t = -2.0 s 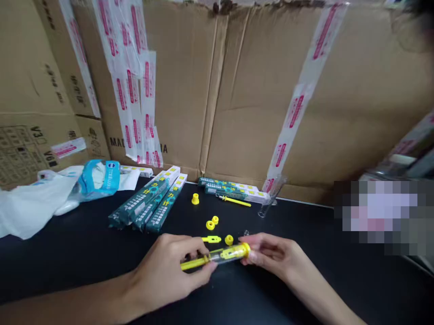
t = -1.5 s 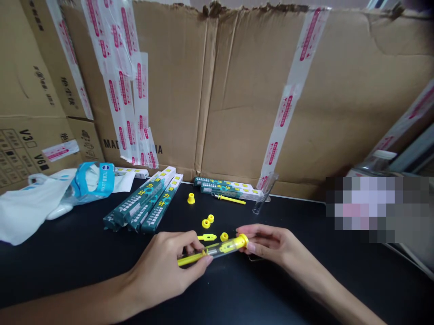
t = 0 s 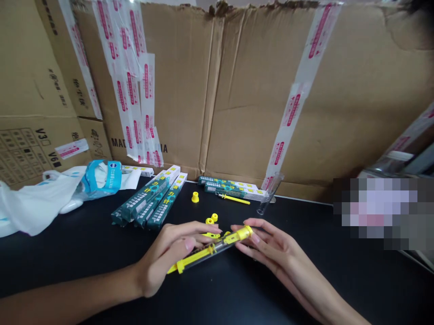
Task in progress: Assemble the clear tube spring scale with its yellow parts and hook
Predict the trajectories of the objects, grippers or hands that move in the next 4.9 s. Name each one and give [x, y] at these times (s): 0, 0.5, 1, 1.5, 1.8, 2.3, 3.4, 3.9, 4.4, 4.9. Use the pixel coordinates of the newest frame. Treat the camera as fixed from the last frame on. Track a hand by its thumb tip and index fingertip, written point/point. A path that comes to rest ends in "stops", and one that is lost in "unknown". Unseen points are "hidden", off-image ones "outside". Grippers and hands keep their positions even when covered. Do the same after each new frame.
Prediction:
clear tube spring scale with yellow parts: [212, 250] [205, 253] [217, 241] [236, 226] [237, 234] [238, 261] [233, 260] [231, 260] [232, 254] [232, 246]
left hand: [199, 237]/[220, 232] [190, 224]/[203, 233] [192, 280]/[208, 274] [211, 251]/[223, 220] [211, 250]/[226, 235] [216, 321]/[243, 290] [209, 324]/[221, 308] outside/[219, 307] [213, 316]/[229, 254] [212, 290]/[224, 259]
right hand: [250, 231]/[241, 224] [235, 239]/[235, 228] [244, 229]/[244, 217] [260, 220]/[258, 209] [262, 219]/[258, 206] [257, 229]/[255, 208] [263, 219]/[254, 218] [262, 217]/[249, 217] [268, 215]/[252, 209] [270, 215]/[257, 203]

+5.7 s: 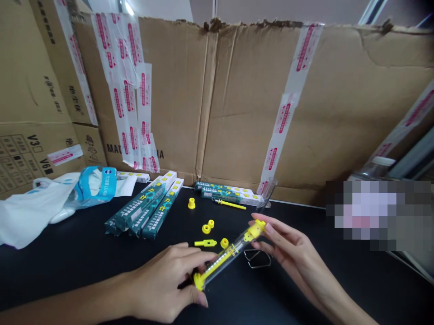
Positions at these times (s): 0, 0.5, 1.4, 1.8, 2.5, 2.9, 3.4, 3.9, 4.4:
small yellow cap nut: [224, 244] [224, 244] [223, 245] [263, 214] [263, 218] stops
left hand: [210, 304]/[220, 264] [204, 286]/[230, 250] [210, 282]/[222, 305] [211, 280]/[220, 299] [211, 289]/[221, 303] [215, 300]/[221, 304] [214, 302]/[220, 306] [214, 300]/[219, 304] [214, 305]/[221, 305]
right hand: [265, 222]/[254, 213] [267, 221]/[257, 207] [235, 255]/[224, 250] [251, 231]/[249, 233] [269, 217]/[259, 208] [266, 220]/[259, 208] [265, 221]/[262, 220] [264, 221]/[257, 217] [263, 222]/[256, 216]

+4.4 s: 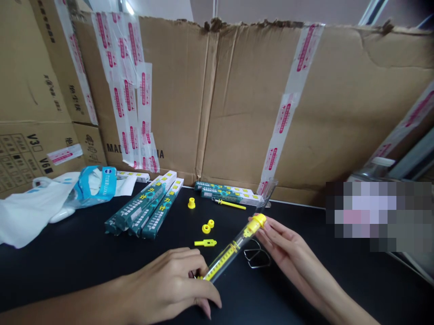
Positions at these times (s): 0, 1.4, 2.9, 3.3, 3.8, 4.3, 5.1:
clear tube spring scale with yellow parts: [227, 255] [228, 257] [229, 256] [229, 257] [230, 257] [230, 258] [230, 247]
left hand: [213, 305]/[221, 305] [215, 313]/[220, 317] [214, 295]/[214, 322] [212, 294]/[214, 322] [208, 295]/[211, 319] [213, 298]/[213, 323] [211, 287]/[222, 251]
right hand: [263, 222]/[256, 216] [264, 223]/[255, 208] [264, 223]/[256, 205] [266, 222]/[257, 205] [267, 222]/[258, 205] stops

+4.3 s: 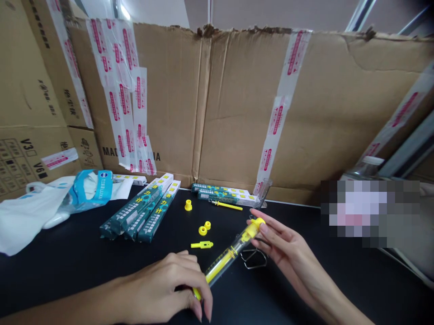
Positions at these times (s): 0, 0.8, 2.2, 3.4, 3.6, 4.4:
clear tube spring scale with yellow parts: [225, 259] [226, 248] [227, 248] [226, 257] stops
left hand: [209, 301]/outside [207, 289]/[218, 253] [206, 280]/[214, 256] [201, 303]/[220, 256] [199, 298]/[223, 252] [195, 285]/[230, 290]

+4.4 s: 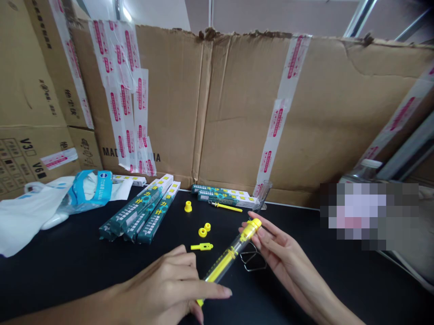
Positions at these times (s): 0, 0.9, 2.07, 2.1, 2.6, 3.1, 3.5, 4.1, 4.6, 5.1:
left hand: [194, 288]/[230, 292] [186, 279]/[227, 283] [186, 282]/[227, 284] [187, 282]/[227, 284] [184, 282]/[226, 282] [188, 280]/[226, 283] [187, 281]/[228, 281] [191, 281]/[229, 284] [194, 281]/[229, 283] [191, 278]/[228, 280]
right hand: [257, 228]/[252, 214] [256, 228]/[253, 228] [254, 228]/[250, 217] [254, 228]/[249, 218] [254, 230]/[252, 227] [253, 227]/[245, 215] [255, 230]/[250, 225] [257, 229]/[253, 222] [255, 230]/[252, 227] [256, 229]/[251, 215]

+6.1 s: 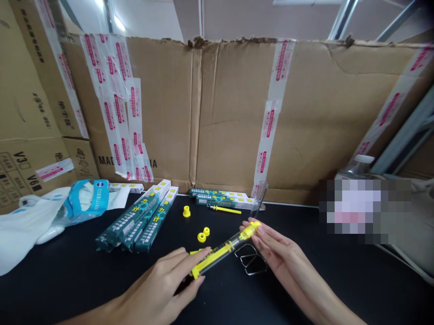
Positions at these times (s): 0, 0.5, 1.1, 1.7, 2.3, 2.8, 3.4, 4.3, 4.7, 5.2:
clear tube spring scale with yellow parts: [224, 250] [226, 259] [227, 264] [227, 264] [228, 263] [227, 265] [227, 264] [227, 259] stops
left hand: [200, 273]/[214, 249] [211, 308]/[213, 274] [204, 316]/[206, 290] [206, 317]/[207, 289] [206, 321]/[207, 287] [211, 319]/[207, 293] [209, 319]/[210, 285] [208, 289]/[209, 281] [207, 285]/[208, 272] [206, 282]/[208, 269]
right hand: [256, 227]/[250, 219] [256, 226]/[248, 216] [256, 229]/[248, 215] [258, 231]/[254, 230] [256, 231]/[251, 223] [255, 231]/[253, 226] [255, 231]/[252, 218] [257, 229]/[252, 220] [259, 228]/[254, 217] [261, 227]/[256, 214]

